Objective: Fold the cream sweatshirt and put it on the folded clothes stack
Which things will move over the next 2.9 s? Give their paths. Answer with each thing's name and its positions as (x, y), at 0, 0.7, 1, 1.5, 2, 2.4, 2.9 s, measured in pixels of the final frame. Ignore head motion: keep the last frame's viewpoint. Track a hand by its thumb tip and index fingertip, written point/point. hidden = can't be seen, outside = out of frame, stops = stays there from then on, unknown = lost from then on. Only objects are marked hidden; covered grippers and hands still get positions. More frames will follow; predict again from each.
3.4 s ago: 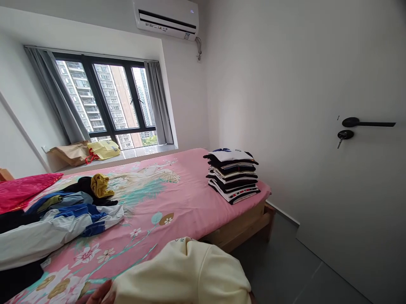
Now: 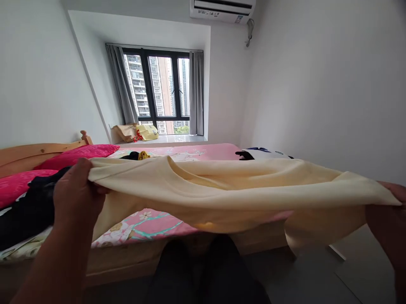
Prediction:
cream sweatshirt: hidden (200, 214) (200, 215) (199, 215) (201, 221) (205, 223) (201, 231)

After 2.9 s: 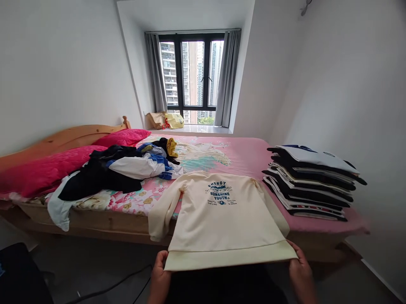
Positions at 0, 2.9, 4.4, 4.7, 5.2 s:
cream sweatshirt: (223, 220) (207, 153) (194, 198) (194, 195) (197, 200)
left hand: (178, 257)/(170, 256) (199, 182)/(202, 192) (174, 226)/(172, 228) stops
right hand: (290, 251)/(287, 241) (196, 111)/(190, 121) (228, 221)/(232, 215) (234, 187)/(234, 187) (217, 220)/(218, 226)

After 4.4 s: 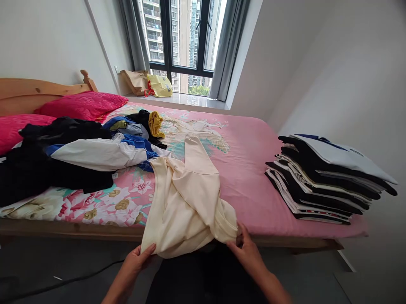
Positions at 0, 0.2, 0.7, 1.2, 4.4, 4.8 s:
cream sweatshirt: (185, 203) (185, 205) (189, 205) (198, 205) (263, 83) (210, 177)
left hand: (158, 244)/(155, 244) (157, 243)/(155, 244) (160, 243)/(159, 244) (125, 231)/(127, 225) (155, 95)/(151, 92) (165, 201)/(170, 197)
right hand: (230, 237)/(233, 224) (244, 199)/(243, 196) (216, 235)/(215, 237) (306, 230)/(300, 237) (389, 111)/(369, 98) (278, 227)/(263, 215)

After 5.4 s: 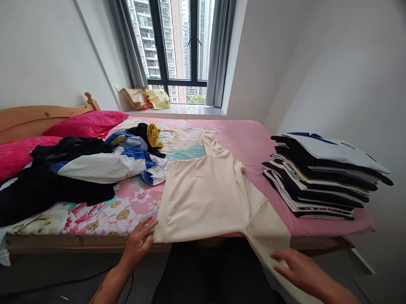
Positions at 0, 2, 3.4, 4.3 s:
cream sweatshirt: (204, 196) (213, 201) (213, 188) (200, 187)
left hand: (151, 233)/(158, 222) (160, 215)/(157, 217) (179, 157)/(177, 161) (177, 160)/(174, 159)
right hand: (276, 262)/(271, 255) (278, 208)/(278, 212) unknown

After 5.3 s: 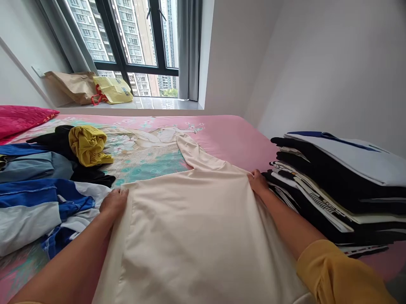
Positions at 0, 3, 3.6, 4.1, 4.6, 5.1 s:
cream sweatshirt: (193, 232) (206, 284) outside outside (193, 236) (187, 247)
left hand: (131, 187)/(126, 192) outside outside outside (102, 275)/(101, 272) (97, 296)/(95, 286)
right hand: (247, 175)/(248, 176) outside outside outside unknown

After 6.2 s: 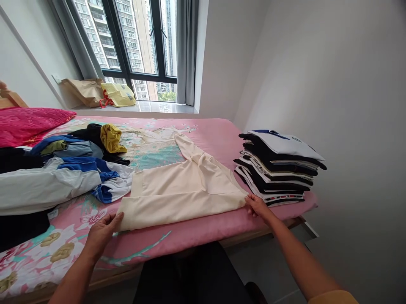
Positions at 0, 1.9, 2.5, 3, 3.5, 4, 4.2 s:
cream sweatshirt: (181, 193) (183, 206) (183, 205) stops
right hand: (244, 198)/(244, 201) (257, 213)/(256, 219) (252, 220)/(252, 222) (240, 204)/(242, 207) (162, 249)/(156, 243) (136, 268)/(133, 249) (138, 256)/(134, 245)

